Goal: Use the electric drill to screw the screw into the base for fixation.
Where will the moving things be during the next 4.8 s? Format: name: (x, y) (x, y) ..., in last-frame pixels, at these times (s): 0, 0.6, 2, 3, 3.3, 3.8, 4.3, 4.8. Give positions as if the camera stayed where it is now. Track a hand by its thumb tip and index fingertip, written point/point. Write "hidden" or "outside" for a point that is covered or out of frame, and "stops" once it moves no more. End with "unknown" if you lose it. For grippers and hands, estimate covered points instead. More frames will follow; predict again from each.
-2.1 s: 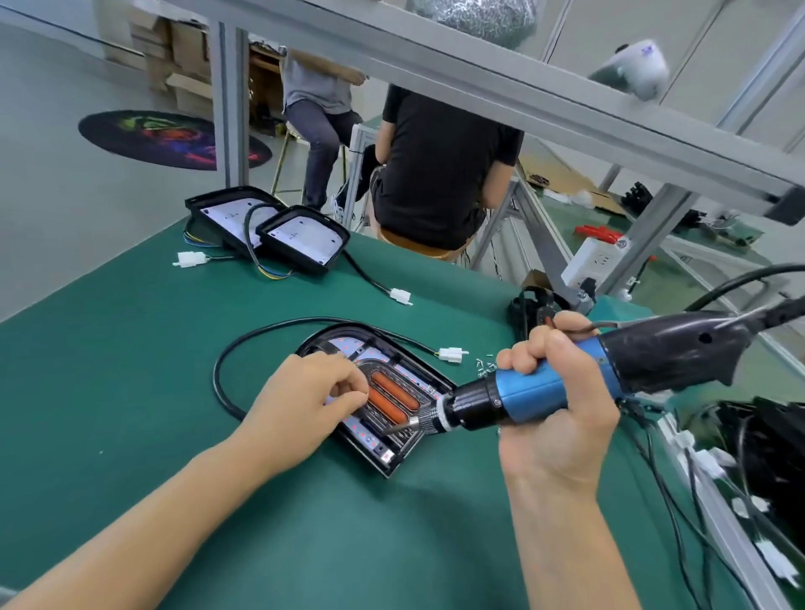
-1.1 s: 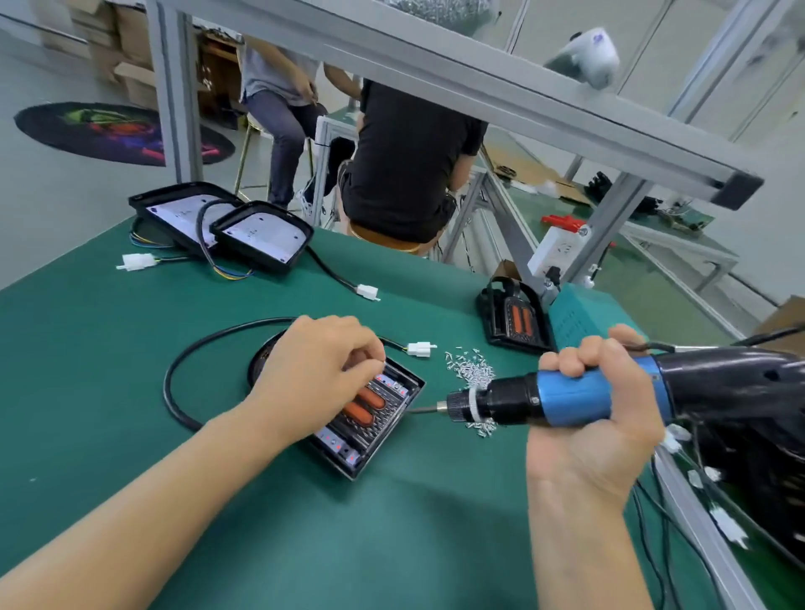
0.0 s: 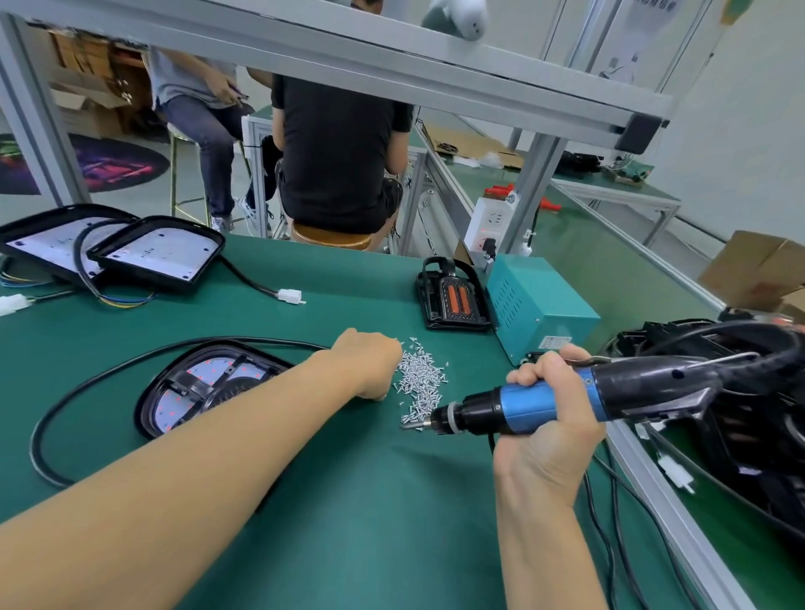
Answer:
blue and black electric screwdriver: (566, 401) (606, 401) (383, 401) (148, 354) (128, 345) (101, 340) (38, 341) (111, 324)
assembled black lamp with orange strips: (220, 409) (220, 409) (220, 409) (220, 409) (220, 409) (222, 426) (234, 424) (235, 422)
small silver screw: hidden (388, 371) (277, 408) (184, 398) (156, 408) (126, 432) (101, 440) hidden
left hand: (370, 373)/(377, 374) (387, 374)/(385, 381) (271, 419)/(268, 424) (183, 409)/(181, 415) (151, 410)/(152, 420) (153, 395)/(163, 400) (165, 392)/(176, 401) (158, 393)/(134, 411)
right hand: (535, 357)/(564, 352) (574, 354)/(607, 349) (483, 300)/(502, 290) (320, 277)/(347, 265) (269, 279)/(298, 272) (226, 292)/(252, 277) (204, 296)/(201, 299) (244, 279)/(268, 263)

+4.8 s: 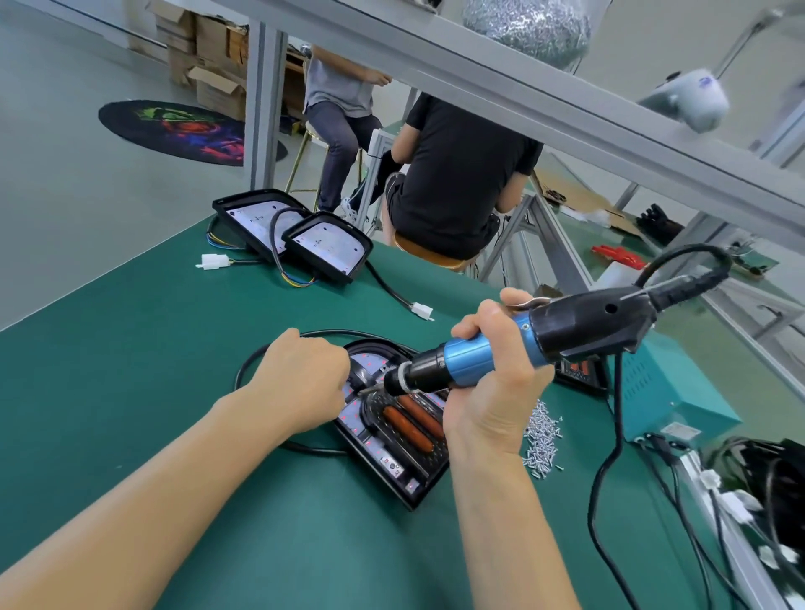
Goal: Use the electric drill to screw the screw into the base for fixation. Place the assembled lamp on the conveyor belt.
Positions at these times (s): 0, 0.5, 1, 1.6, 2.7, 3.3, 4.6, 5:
blue and black electric screwdriver: (509, 347) (731, 430) (706, 531) (671, 522) (663, 514) stops
assembled black lamp with orange strips: (396, 419) (391, 419) (382, 414) (381, 413) (387, 413) (391, 413) (394, 401) (455, 343)
left hand: (332, 372)/(319, 383) (345, 372)/(326, 340) (347, 390)/(316, 356) (335, 402)/(328, 367) (336, 387)/(324, 357) (318, 368)/(306, 339) (326, 340)/(326, 307) (427, 334)/(385, 278)
right hand: (476, 306)/(502, 298) (691, 381)/(722, 391) (653, 451)/(687, 498) (612, 458)/(656, 504) (494, 393)/(513, 361) (421, 406)/(424, 406) (423, 391)/(416, 385) (486, 351)/(482, 342)

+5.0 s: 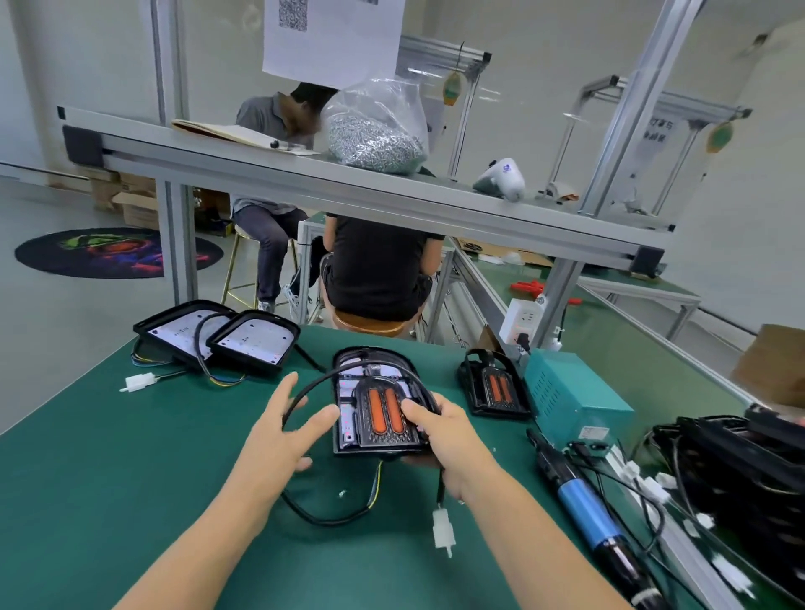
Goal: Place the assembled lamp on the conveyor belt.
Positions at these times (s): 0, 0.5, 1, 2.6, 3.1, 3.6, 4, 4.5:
assembled black lamp with orange strips: (377, 405) (487, 377) (715, 387) outside outside outside outside outside
left hand: (335, 404)/(297, 363) (456, 368)/(455, 327) (669, 365)/(679, 331) outside outside (768, 462)/(795, 412) (655, 444)/(656, 399) (460, 425)/(450, 394)
right hand: (400, 405)/(397, 399) (522, 382)/(540, 351) (790, 407)/(786, 378) outside outside outside (766, 383)/(784, 369) (460, 394)/(477, 377)

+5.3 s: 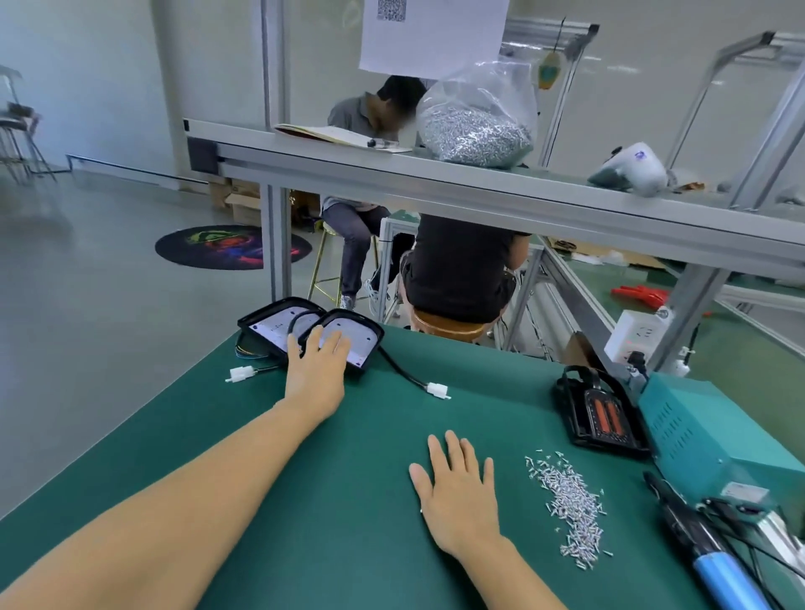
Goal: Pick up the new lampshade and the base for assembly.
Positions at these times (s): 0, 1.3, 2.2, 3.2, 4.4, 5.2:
blue and black electric screwdriver: (727, 581) (727, 581) (727, 581) (727, 581) (727, 581) outside
black lamp base with white LED board: (345, 340) (408, 432) (432, 478) (428, 476) (439, 484) (433, 492)
black lampshade with orange strips: (602, 410) (602, 410) (602, 410) (559, 374) (440, 482) (434, 490)
left hand: (333, 369)/(342, 330) (399, 478)/(411, 471) (388, 430)/(404, 437) (373, 414)/(404, 428) (384, 466)/(390, 453) (499, 428)/(511, 422)
right hand: (417, 464)/(434, 431) (471, 453)/(463, 438) (519, 432)/(520, 428) (582, 407)/(581, 388) (447, 555)/(421, 535) (695, 583)/(718, 557)

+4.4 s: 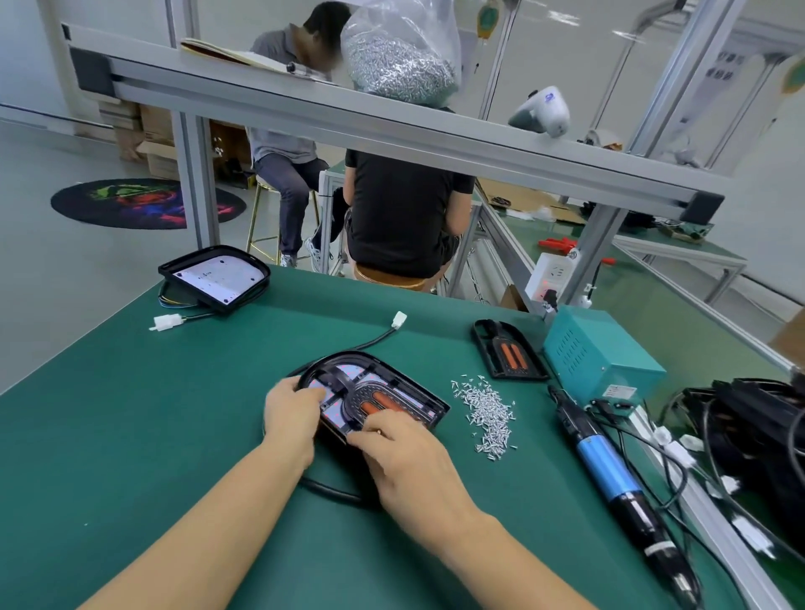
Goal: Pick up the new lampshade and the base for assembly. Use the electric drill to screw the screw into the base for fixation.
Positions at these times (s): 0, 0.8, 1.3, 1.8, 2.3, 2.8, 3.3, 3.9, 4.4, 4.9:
blue and black electric screwdriver: (611, 472) (612, 476) (607, 478) (609, 478) (639, 411) (627, 337) (603, 325) (598, 334) (592, 334) (553, 335)
small silver screw: hidden hidden hidden hidden (474, 384) (428, 383) (417, 381) (410, 380) (410, 376) (389, 365)
left hand: (321, 395)/(326, 383) (424, 350)/(435, 345) (455, 394)/(474, 405) (471, 393)/(477, 405) (462, 380)/(466, 376) (427, 387)/(430, 388) (415, 385)/(421, 383) (404, 384)/(411, 378) (405, 379)/(413, 376) (385, 370)/(394, 366)
right hand: (377, 457)/(354, 444) (578, 460)/(596, 441) (576, 453)/(598, 426) (578, 456)/(597, 433) (596, 393)/(595, 367) (608, 291)/(624, 285) (582, 283)/(598, 271) (576, 292)/(594, 281) (566, 300)/(586, 278) (528, 309)/(560, 285)

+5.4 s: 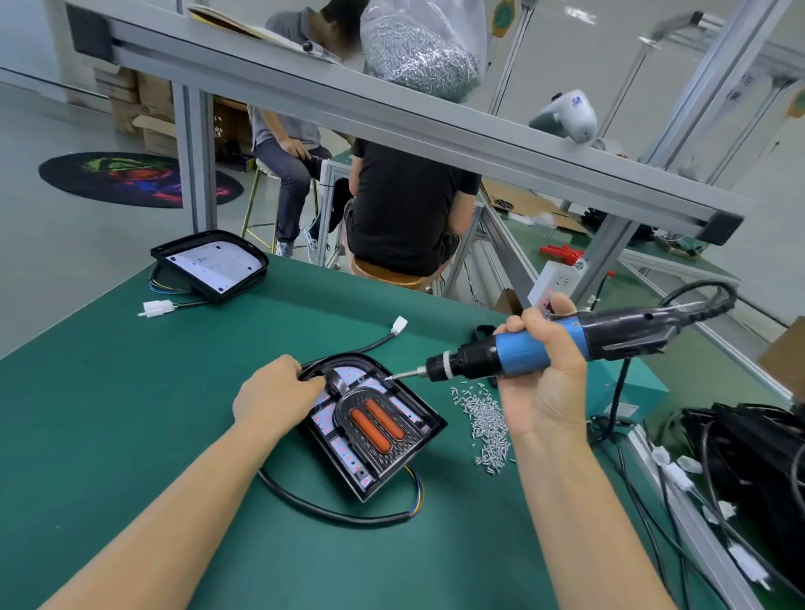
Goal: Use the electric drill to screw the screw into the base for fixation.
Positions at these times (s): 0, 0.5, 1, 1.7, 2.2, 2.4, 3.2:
blue and black electric screwdriver: (547, 347) (503, 328) (498, 319) (481, 311) (474, 303) (477, 303) (465, 306)
black lampshade with orange strips: (371, 423) (376, 428) (384, 429) stops
small silver screw: (389, 379) (377, 372) (365, 370) (359, 375) hidden hidden hidden
left hand: (312, 378)/(296, 392) (317, 382)/(303, 374) (346, 347)/(345, 357) (351, 345)/(342, 348) (347, 351)/(337, 353) stops
right hand: (517, 319)/(551, 296) (468, 309)/(497, 285) (462, 299)/(492, 273) (439, 299)/(467, 264) (434, 293)/(461, 255) (438, 287)/(472, 260) (421, 298)/(453, 289)

